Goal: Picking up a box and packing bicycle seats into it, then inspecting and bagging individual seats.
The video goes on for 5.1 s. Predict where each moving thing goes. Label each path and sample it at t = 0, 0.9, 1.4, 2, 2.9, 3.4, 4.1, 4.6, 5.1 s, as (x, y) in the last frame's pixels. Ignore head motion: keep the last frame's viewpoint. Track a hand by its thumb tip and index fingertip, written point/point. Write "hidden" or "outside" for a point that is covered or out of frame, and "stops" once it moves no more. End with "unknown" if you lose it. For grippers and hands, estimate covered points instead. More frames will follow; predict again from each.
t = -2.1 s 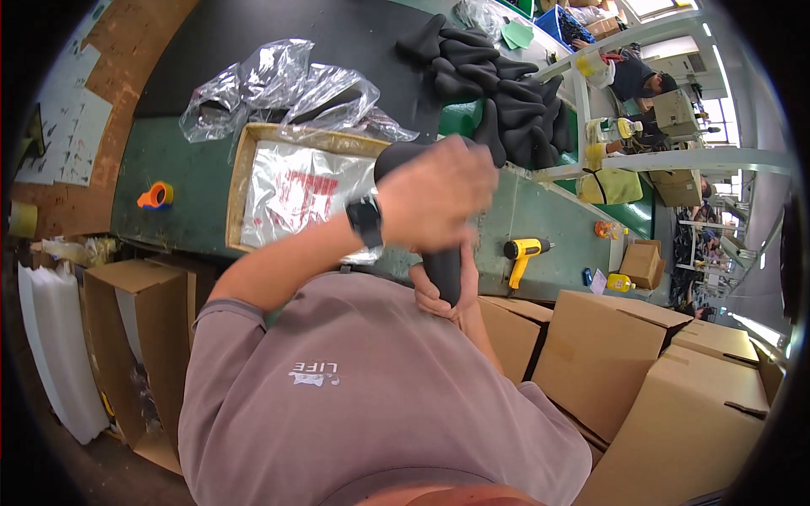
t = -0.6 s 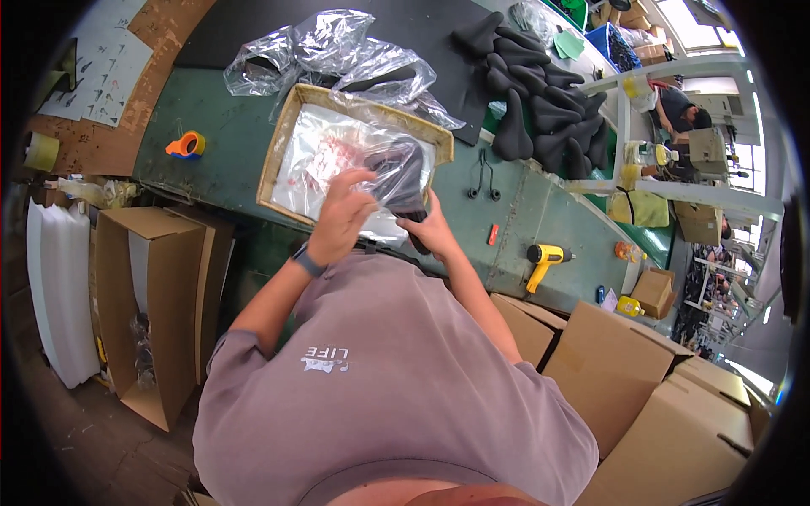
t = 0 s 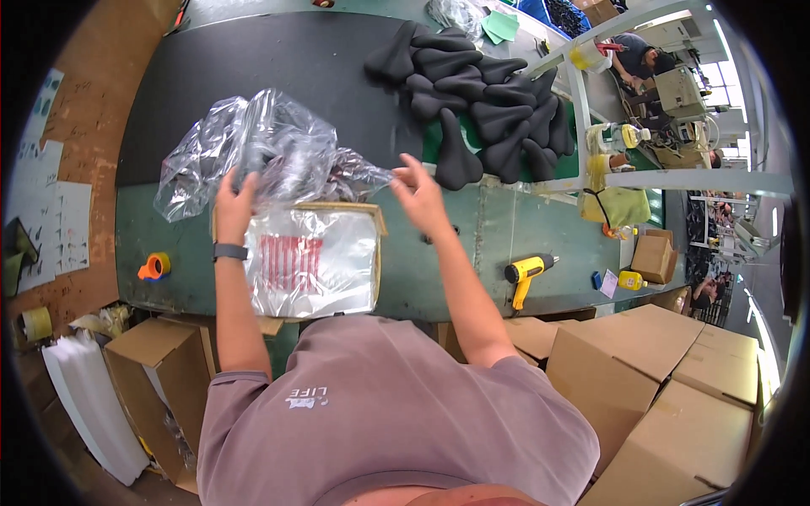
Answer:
black bicycle seat: (456, 157) (474, 207) (412, 305) (457, 331) (398, 275) (332, 266) (366, 268) (335, 275) (366, 256)
clear plastic bag: (268, 142) (245, 157) hidden hidden hidden hidden hidden hidden hidden
clear plastic bag: (310, 259) (310, 259) (310, 259) (310, 259) (301, 254) (291, 259) (283, 266) (294, 279) (326, 238)
left hand: (252, 181)/(245, 171) (402, 289)/(416, 275) (392, 232)/(382, 189) (355, 257)/(347, 256) (356, 269)/(351, 263) (333, 280)/(335, 274) (280, 293)/(286, 286) (328, 320)/(335, 319) (315, 254)/(323, 252)
right hand: (393, 185)/(403, 158) (480, 256)/(443, 243) (447, 348)/(388, 340) (449, 393)/(428, 388) (390, 301)/(394, 293) (339, 295)/(342, 283) (363, 327)/(365, 300) (343, 314)/(342, 298) (381, 305)/(402, 248)

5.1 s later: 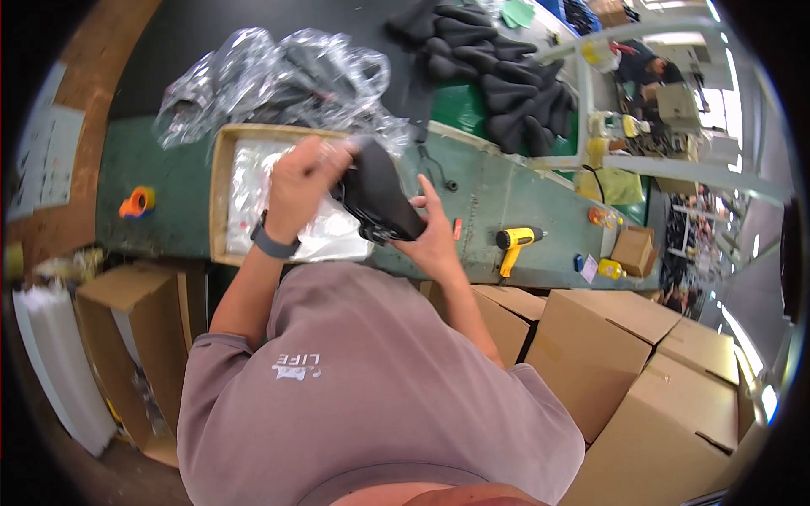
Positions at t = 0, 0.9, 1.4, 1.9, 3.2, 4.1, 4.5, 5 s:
black bicycle seat: (509, 126) (506, 93) (435, 166) (409, 215) (338, 201) hidden hidden hidden
black bicycle seat: hidden (502, 119) (502, 119) (502, 119) (502, 119) (468, 113) (455, 86) (471, 166)
clear plastic bag: (342, 164) (279, 78) hidden hidden hidden hidden hidden hidden
clear plastic bag: hidden (312, 200) (312, 200) (302, 198) (307, 218) (309, 62) hidden hidden
left hand: (342, 165)/(349, 166) (271, 174)/(261, 165) (343, 193)/(340, 182) (347, 217)/(345, 204) (309, 274)/(324, 265) (273, 131)/(257, 109) (346, 175)/(347, 149) (464, 320)/(491, 293)
right hand: (391, 238)/(417, 184) (483, 101)/(515, 92) (438, 194)/(444, 170) (428, 250)/(444, 217) (354, 238)/(375, 204) (487, 91)/(512, 102) (472, 78)/(487, 79) (494, 223)/(440, 210)

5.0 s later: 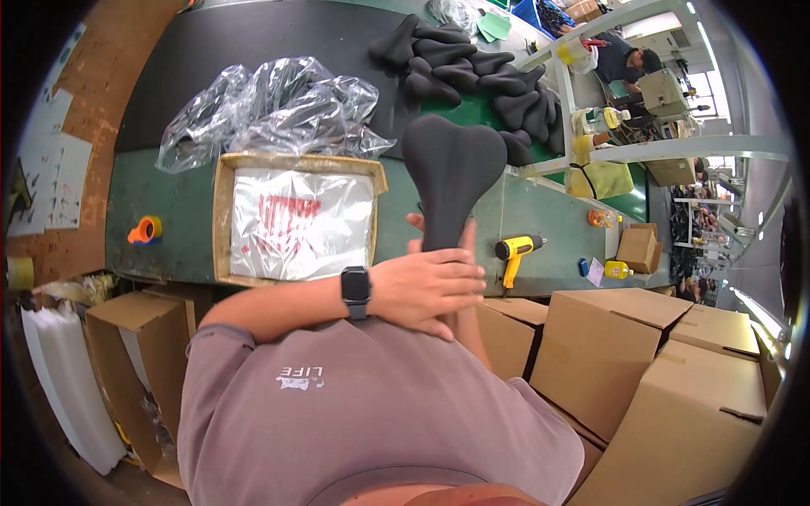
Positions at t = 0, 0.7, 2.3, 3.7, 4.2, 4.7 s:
black bicycle seat: (452, 175) (440, 254) (305, 115) hidden hidden hidden
black bicycle seat: (516, 147) (516, 147) (516, 147) (433, 184) (375, 257) (479, 273)
clear plastic bag: (301, 223) (302, 219) (319, 106) hidden hidden hidden
left hand: (453, 320)/(477, 290) (362, 225)/(351, 222) (294, 124)/(300, 124) (404, 264)/(410, 241) (319, 140)/(316, 139) (334, 245)/(329, 241)
right hand: (477, 225)/(423, 217) (451, 308)/(403, 313) (348, 233)/(350, 227) (468, 248)/(412, 223) (417, 286)/(375, 318) (437, 314)/(450, 294)

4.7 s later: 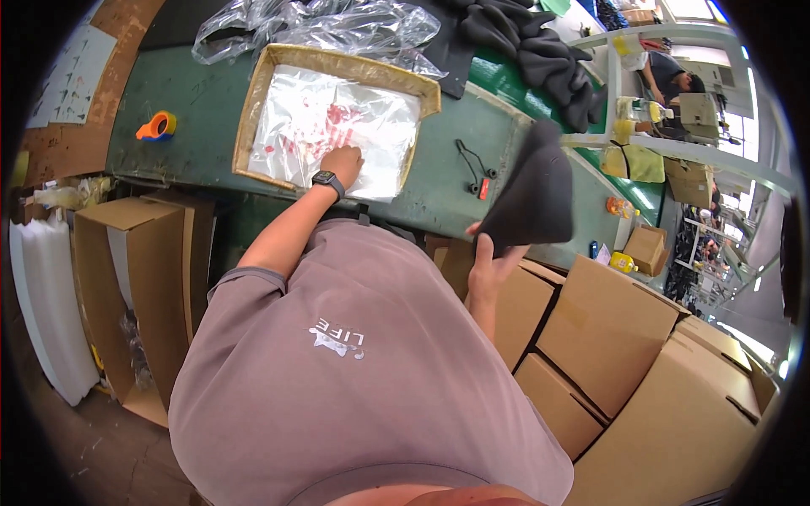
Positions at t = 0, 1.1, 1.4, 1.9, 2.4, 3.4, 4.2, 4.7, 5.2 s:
black bicycle seat: (532, 200) (457, 192) (460, 166) (408, 127) (501, 93) hidden hidden hidden hidden
black bicycle seat: (489, 30) (489, 30) (489, 30) (489, 30) (489, 30) (471, 38) (462, 128) (492, 144) (458, 164)
clear plastic bag: (334, 133) (336, 134) (341, 140) (327, 130) (382, 78) (321, 15) hidden hidden hidden
left hand: (361, 162)/(357, 158) (329, 178)/(328, 179) (308, 144)/(315, 142) (365, 149)/(362, 149) (335, 23)/(349, 23) (291, 71)/(267, 65) (437, 63)/(443, 63) (374, 117)/(379, 130) (502, 224)/(527, 190)
right hand: (483, 234)/(496, 218) (435, 221)/(441, 217) (437, 213)/(445, 195) (421, 174)/(413, 157) (483, 140)/(478, 117) (485, 64)/(501, 56) (468, 197)/(510, 164) (504, 223)/(464, 192) (495, 238)/(440, 226)

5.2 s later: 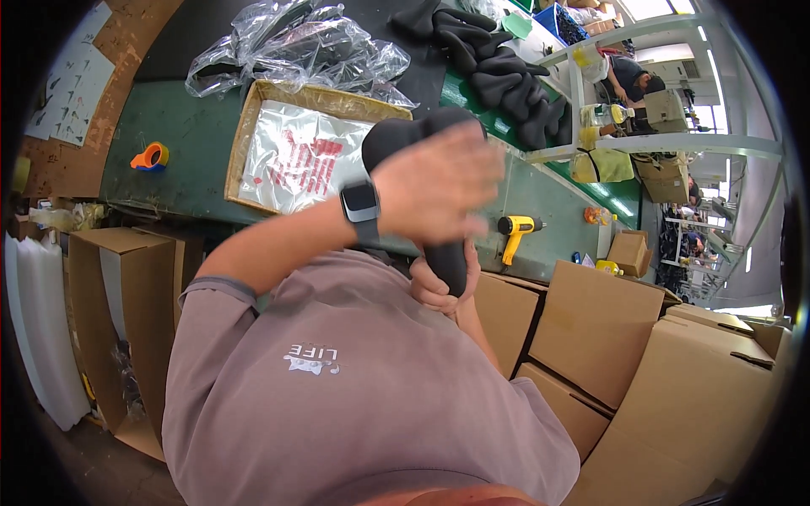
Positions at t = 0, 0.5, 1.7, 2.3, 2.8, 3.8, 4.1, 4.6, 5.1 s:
black bicycle seat: (430, 177) (442, 175) (429, 178) (494, 186) (424, 204) (398, 117) (455, 83) (297, 14) outside
black bicycle seat: (494, 87) (494, 87) (494, 87) (494, 87) (494, 87) (494, 87) (494, 87) (473, 77) (443, 129)
clear plastic bag: (304, 158) (304, 158) (304, 158) (304, 158) (314, 163) (326, 104) (460, 59) (291, 26) (306, 10)
left hand: (473, 219)/(492, 186) (430, 189)/(423, 104) (476, 194)/(466, 150) (366, 185)/(354, 181) (351, 177)/(348, 183) (319, 105)/(326, 108) (417, 110)/(417, 121) (279, 41)/(266, 44) (362, 115)/(361, 92)
right hand: (470, 238)/(418, 233) (473, 227)/(400, 220) (471, 215)/(426, 238) (442, 237)/(454, 213) (410, 230)/(417, 223) (412, 177)/(415, 133) (428, 124)/(440, 115) (467, 83)/(484, 92) (441, 131)/(437, 144)

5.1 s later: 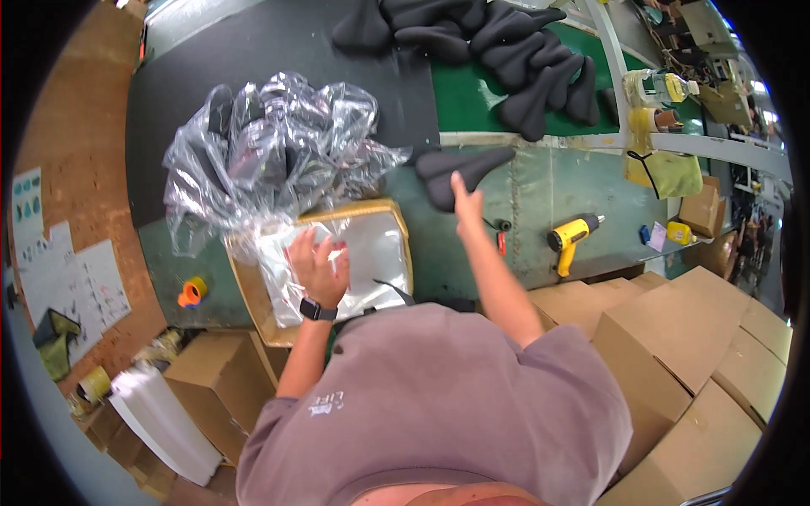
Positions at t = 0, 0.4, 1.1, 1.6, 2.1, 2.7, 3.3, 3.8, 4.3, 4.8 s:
black bicycle seat: (456, 173) (442, 260) (435, 258) (444, 248) (443, 248) (441, 247) (467, 240) (426, 284) (395, 327) (375, 352)
black wire roller tool: (494, 226) (494, 226) (479, 230) (459, 281) (441, 256) (451, 220) hidden hidden hidden hidden
left hand: (342, 250)/(326, 236) (386, 261)/(379, 261) (450, 285)/(450, 290) (472, 279)/(470, 284) (479, 281)/(476, 285) (472, 281)/(466, 281) (483, 311)/(471, 295) (499, 346)/(514, 316) (456, 384)/(472, 360) (315, 376)/(263, 318)
right hand: (454, 176)/(457, 182) (445, 289)/(468, 271) (485, 243)/(499, 231) (462, 283)/(478, 258) (442, 252)/(458, 242) (448, 218)/(464, 203) (495, 256)/(450, 266) (494, 316)/(455, 310) (448, 344)/(414, 367) (419, 378)/(371, 379)

